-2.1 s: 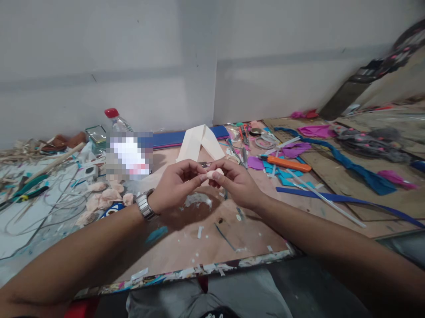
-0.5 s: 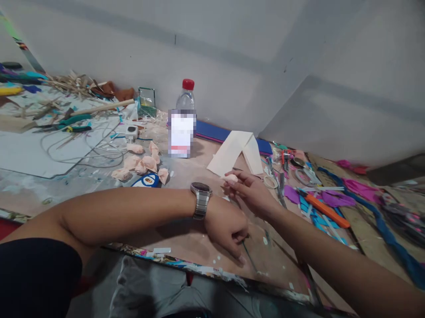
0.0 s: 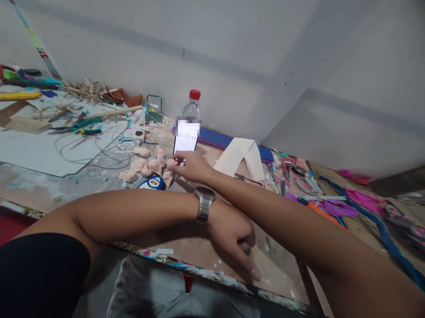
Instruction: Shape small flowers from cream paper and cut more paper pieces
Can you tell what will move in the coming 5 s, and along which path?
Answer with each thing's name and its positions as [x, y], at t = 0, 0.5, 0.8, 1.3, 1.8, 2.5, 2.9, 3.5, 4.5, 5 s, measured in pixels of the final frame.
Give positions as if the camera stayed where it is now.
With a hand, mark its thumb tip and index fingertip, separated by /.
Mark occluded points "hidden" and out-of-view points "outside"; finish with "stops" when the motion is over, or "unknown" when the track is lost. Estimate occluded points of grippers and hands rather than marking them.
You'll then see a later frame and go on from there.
long cream paper sheet: [240, 153] [240, 153] [240, 153] [240, 153] [240, 153] [242, 156] [241, 156] [242, 161] [240, 163] [234, 178]
pink thread snips: [248, 180] [248, 180] [248, 180] [248, 180] [248, 180] [252, 189] [269, 183] [252, 198] [263, 198] [258, 229]
left hand: [252, 289]/[226, 248] [259, 268]/[230, 237] [265, 242]/[235, 226] [248, 182]/[240, 181] [234, 187]/[229, 166] [221, 182]/[235, 178] [220, 179]/[230, 176] [229, 182]/[238, 183] [235, 174]/[232, 162] [234, 180]/[229, 168]
right hand: [169, 168]/[171, 163] [219, 172]/[219, 166] [228, 182]/[226, 182] [261, 185]/[259, 186] [277, 184]/[276, 182] [259, 192]/[251, 189] [263, 188]/[261, 188] [249, 198]/[241, 191] [257, 200]/[250, 193] [244, 231]/[242, 230]

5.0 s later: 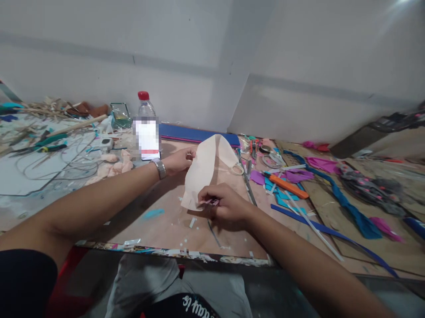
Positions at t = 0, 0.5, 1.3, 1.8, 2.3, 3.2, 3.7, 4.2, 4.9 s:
long cream paper sheet: [205, 166] [198, 189] [199, 198] [203, 192] [211, 187] [215, 194] [216, 196] [217, 195] [212, 199]
pink thread snips: [210, 202] [212, 191] [210, 200] [218, 191] [231, 171] [237, 176] [228, 172] [239, 159] [231, 166]
left hand: [200, 166]/[195, 157] [194, 186]/[210, 152] [199, 171]/[205, 150] [196, 150]/[194, 139] [187, 146]/[187, 135] [195, 158]/[199, 141] [199, 162]/[208, 144] [193, 155]/[197, 134] [200, 158]/[209, 143]
right hand: [204, 208]/[202, 208] [208, 189]/[197, 174] [214, 196]/[202, 194] [217, 186]/[209, 183] [227, 171]/[225, 166] [230, 173]/[223, 178] [226, 175]/[216, 157] [233, 163]/[228, 153] [223, 167]/[223, 158]

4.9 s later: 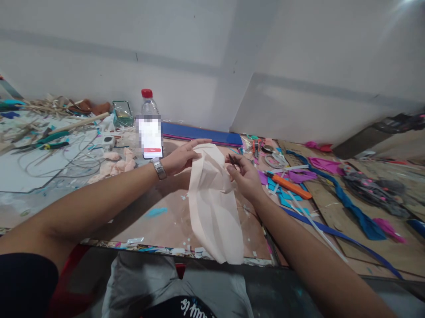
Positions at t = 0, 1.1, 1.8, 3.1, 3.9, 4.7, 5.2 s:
long cream paper sheet: [214, 198] [216, 202] [218, 194] [212, 194] [213, 194] [211, 180] [211, 184]
pink thread snips: [234, 165] [227, 180] [248, 159] [235, 165] [230, 168] [247, 158] [237, 159]
left hand: [204, 157]/[213, 141] [211, 185]/[223, 150] [209, 172]/[221, 155] [205, 167]/[209, 150] [204, 171]/[213, 145] [199, 154]/[199, 142] [200, 166]/[200, 148]
right hand: [226, 166]/[226, 157] [217, 177]/[217, 174] [233, 159]/[237, 161] [227, 167]/[226, 157] [222, 170]/[221, 168] [235, 159]/[235, 158] [228, 165]/[229, 159]

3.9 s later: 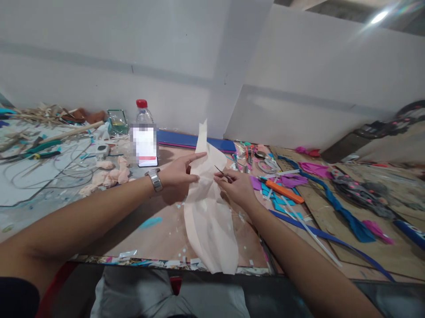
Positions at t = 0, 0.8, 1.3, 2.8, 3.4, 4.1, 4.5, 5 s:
long cream paper sheet: [209, 201] [206, 187] [206, 192] [206, 195] [206, 193] stops
pink thread snips: [224, 175] [241, 165] [231, 166] [226, 170] [228, 170] stops
left hand: [199, 178]/[207, 152] [194, 161]/[193, 150] [195, 174]/[194, 155] [193, 178]/[197, 159] [195, 173]/[201, 149] [194, 177]/[195, 153] stops
right hand: [216, 177]/[216, 176] [228, 166]/[229, 165] [222, 172]/[224, 166] [220, 174]/[218, 168] [222, 174]/[220, 172] [223, 171]/[222, 162] stops

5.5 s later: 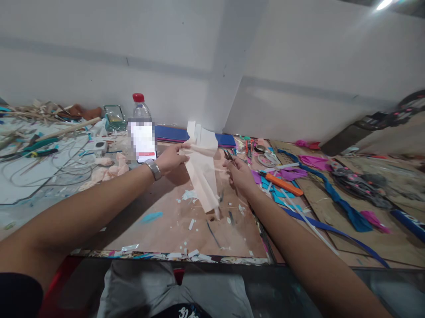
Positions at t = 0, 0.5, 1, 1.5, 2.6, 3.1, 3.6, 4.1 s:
long cream paper sheet: [202, 166] [203, 178] [199, 190] [201, 171] [196, 160] [197, 160] [200, 163] hidden
pink thread snips: [229, 163] [229, 164] [235, 165] [231, 166] [212, 186] [211, 187] [212, 184] [210, 187]
left hand: [190, 160]/[191, 147] [192, 164]/[197, 156] [191, 171]/[202, 150] [192, 158]/[188, 142] [188, 159]/[189, 147] [187, 161]/[193, 151] [195, 173]/[199, 164] unknown

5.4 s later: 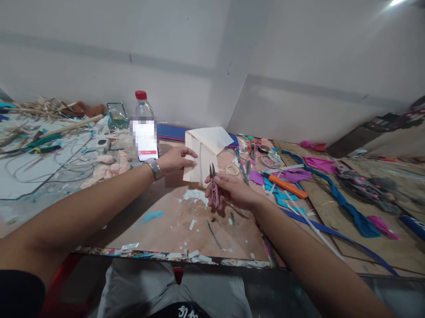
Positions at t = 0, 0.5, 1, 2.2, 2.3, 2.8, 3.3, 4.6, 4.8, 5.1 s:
long cream paper sheet: [205, 153] [208, 150] [208, 150] [206, 148] [206, 148] [205, 149] [222, 168] [210, 165] [208, 165] [200, 157]
pink thread snips: [214, 186] [209, 204] [213, 193] [214, 183] [216, 182] [222, 178] hidden [241, 161] [238, 162] [233, 165]
left hand: [198, 164]/[197, 158] [200, 157]/[200, 148] [200, 157]/[200, 149] [197, 150]/[194, 148] [196, 151]/[194, 147] [191, 154]/[196, 146] [197, 157]/[197, 157] [201, 151]/[206, 156] [200, 155]/[204, 153] [189, 138]/[192, 139]
right hand: [211, 179]/[207, 183] [210, 195]/[202, 198] [217, 185]/[206, 187] [215, 174]/[207, 177] [215, 173]/[208, 177] [218, 167]/[213, 176] unknown

